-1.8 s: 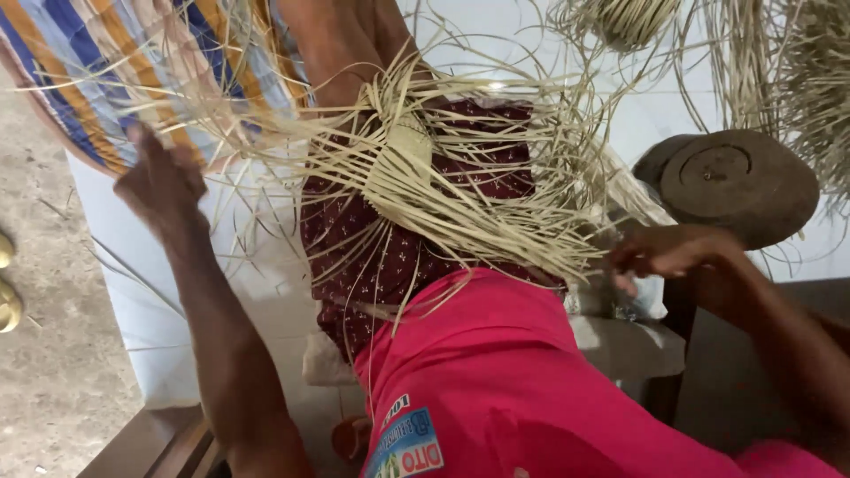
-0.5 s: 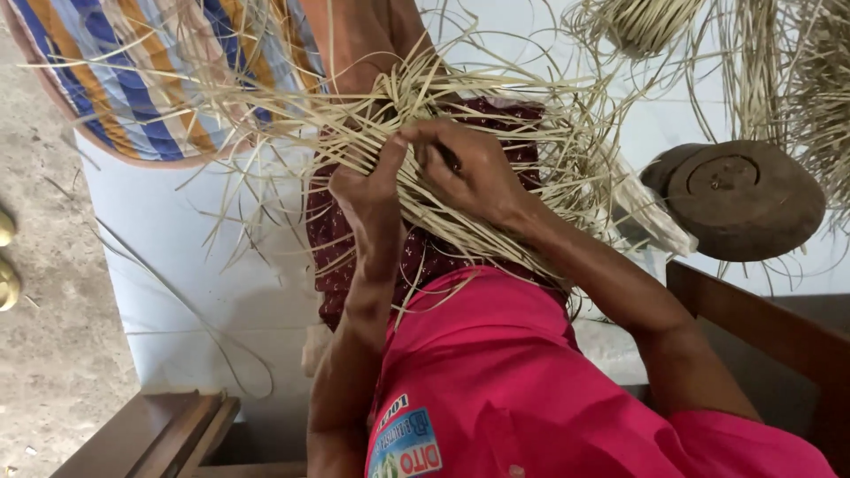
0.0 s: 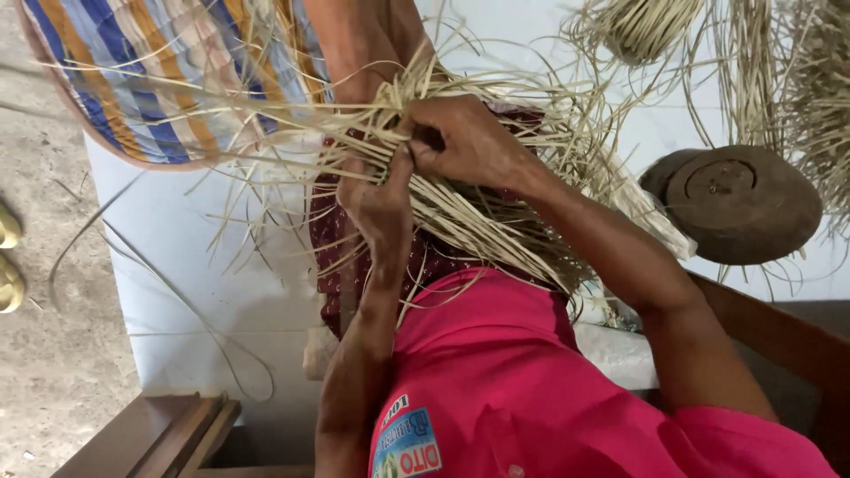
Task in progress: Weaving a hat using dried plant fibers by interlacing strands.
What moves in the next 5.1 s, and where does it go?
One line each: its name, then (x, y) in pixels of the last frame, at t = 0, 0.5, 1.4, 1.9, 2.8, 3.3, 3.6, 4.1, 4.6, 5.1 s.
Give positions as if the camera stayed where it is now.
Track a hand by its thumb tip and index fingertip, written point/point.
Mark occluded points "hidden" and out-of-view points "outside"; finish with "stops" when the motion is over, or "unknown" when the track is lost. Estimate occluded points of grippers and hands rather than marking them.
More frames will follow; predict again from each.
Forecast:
left hand: (413, 142)/(393, 141) (376, 132)/(401, 148) (386, 150)/(381, 156) (375, 172)/(359, 188) (373, 186)/(379, 188) (372, 191)/(379, 200) (377, 191)/(382, 199) (383, 188)/(390, 191) (371, 187)/(383, 185) (374, 181)/(357, 170)
right hand: (419, 144)/(409, 140) (218, 311)/(165, 288) (407, 205)/(433, 171) (408, 202)/(439, 164) (409, 160)/(406, 153) (431, 124)/(417, 124) (399, 144)/(406, 150) (396, 173)/(373, 169) (407, 200)/(406, 196) (404, 190)/(395, 188)

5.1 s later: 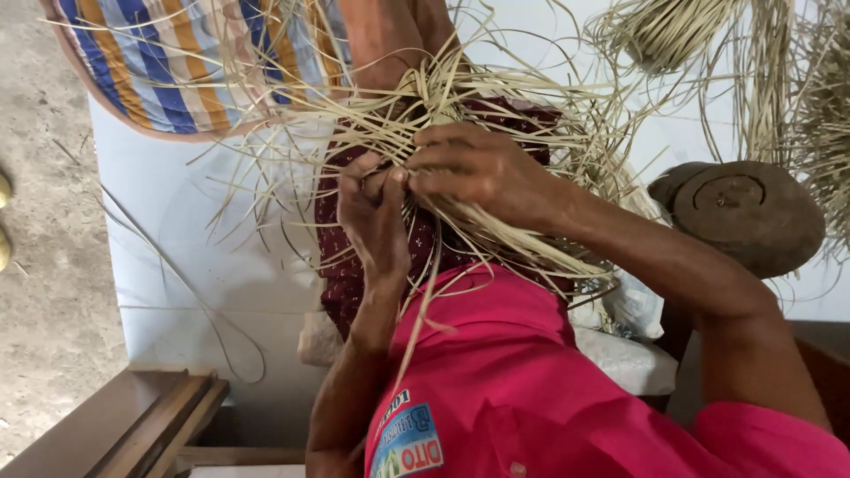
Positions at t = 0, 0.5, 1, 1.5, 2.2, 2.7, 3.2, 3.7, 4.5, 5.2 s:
left hand: (399, 171)/(382, 158) (404, 173)/(404, 170) (411, 174)/(401, 165) (403, 171)/(399, 168) (404, 159)/(407, 164) (411, 162)/(409, 159) (421, 166)/(416, 160) (421, 156)/(420, 167) (425, 152)/(423, 154) (421, 158)/(416, 163)
right hand: (428, 182)/(420, 179) (424, 173)/(413, 177) (397, 132)/(388, 132) (406, 165)/(407, 155) (421, 162)/(401, 140) (419, 152)/(405, 133) (412, 136)/(408, 135) (404, 118)/(404, 107) (406, 116)/(411, 123) (429, 144)/(421, 148)

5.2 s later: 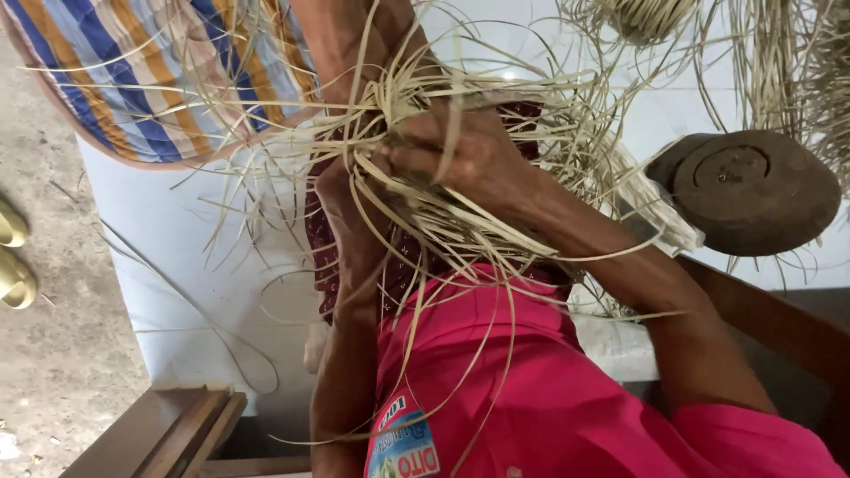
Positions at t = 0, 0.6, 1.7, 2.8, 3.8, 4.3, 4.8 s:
partly woven straw hat with loose strands: (401, 149) (403, 152) (412, 160) (407, 159) (471, 177) (431, 165) (435, 169)
left hand: (389, 163)/(386, 169) (394, 157)/(389, 154) (209, 177)/(259, 189) (360, 154)/(389, 160) (376, 118)/(353, 111) (214, 63)/(209, 41) (409, 209)/(400, 189)
right hand: (399, 147)/(390, 152) (391, 149)/(406, 149) (665, 266)/(667, 271) (411, 209)/(411, 144) (483, 226)/(479, 197) (439, 212)/(433, 194) (448, 214)/(443, 193)

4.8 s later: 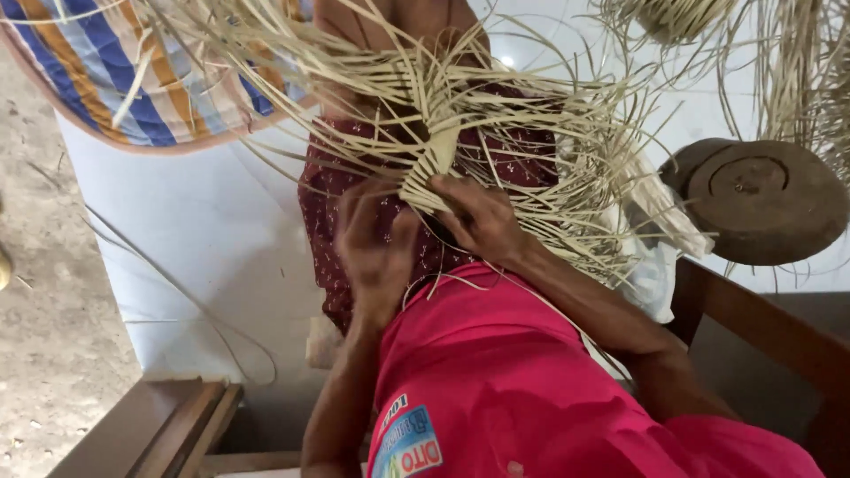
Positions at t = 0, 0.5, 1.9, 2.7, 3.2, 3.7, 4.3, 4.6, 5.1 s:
partly woven straw hat with loose strands: (432, 162) (423, 142) (409, 133) (415, 142) (411, 138) (400, 149) (395, 153) (392, 144) (389, 139)
left hand: (407, 203)/(397, 182) (409, 145)/(410, 159) (398, 140)/(388, 122) (325, 183)/(351, 219) (388, 139)/(383, 143) (360, 178)/(357, 190) (359, 174)/(368, 190) stops
right hand: (444, 208)/(440, 187) (447, 174)/(425, 148) (394, 101)/(395, 102) (360, 199)/(385, 181) (409, 197)/(413, 158) (407, 191)/(421, 153) (424, 144)/(404, 137) (387, 142)/(371, 154) (392, 145)/(369, 150)

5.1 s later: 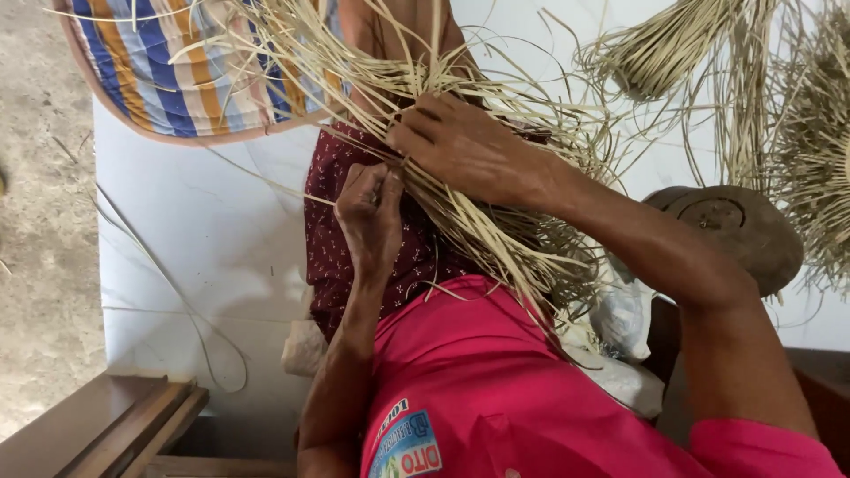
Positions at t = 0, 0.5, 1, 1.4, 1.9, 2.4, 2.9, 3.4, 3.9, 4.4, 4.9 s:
left hand: (397, 168)/(403, 184) (398, 166)/(402, 178) (390, 165)/(397, 156) (401, 172)/(399, 161) (398, 162)/(387, 154) (400, 167)/(400, 167) (406, 175)/(397, 168) (414, 172)/(409, 157) (427, 159)/(420, 156) (423, 160)/(415, 154) (432, 158)/(426, 151)
right hand: (427, 149)/(405, 151) (400, 171)/(397, 170) (412, 170)/(423, 176) (417, 157)/(419, 165) (414, 174)/(418, 173) (412, 160)/(409, 150) (400, 149)/(398, 143) (411, 133)/(411, 140) (411, 116)/(413, 128) (431, 142)/(430, 149) (427, 145)/(416, 132)

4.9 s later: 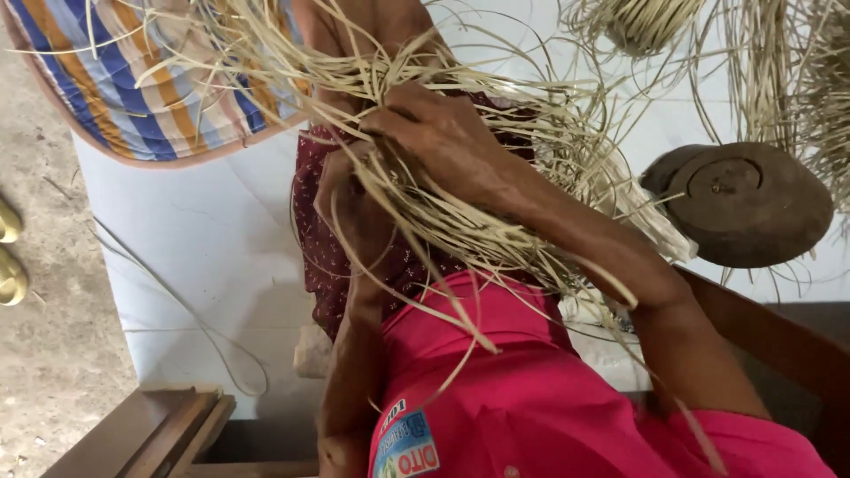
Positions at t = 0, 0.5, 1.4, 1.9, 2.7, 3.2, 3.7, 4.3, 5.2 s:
partly woven straw hat with loose strands: (393, 139) (395, 140) (403, 141) (399, 141) (401, 161) (411, 150) (406, 141) (404, 147) (401, 153)
left hand: (390, 159)/(381, 153) (382, 150)/(385, 159) (388, 153)/(378, 160) (375, 140)/(366, 138) (235, 106)/(227, 112) (175, 147)/(176, 143) (303, 158)/(302, 163) (368, 166)/(359, 169) (358, 190)/(368, 194)
right hand: (388, 144)/(372, 132) (388, 145)/(393, 143) (395, 153)/(397, 148) (408, 121)/(403, 114) (501, 268)/(480, 268) (676, 242)/(677, 249) (409, 196)/(412, 156) (419, 198)/(397, 166) (407, 262)/(402, 244)

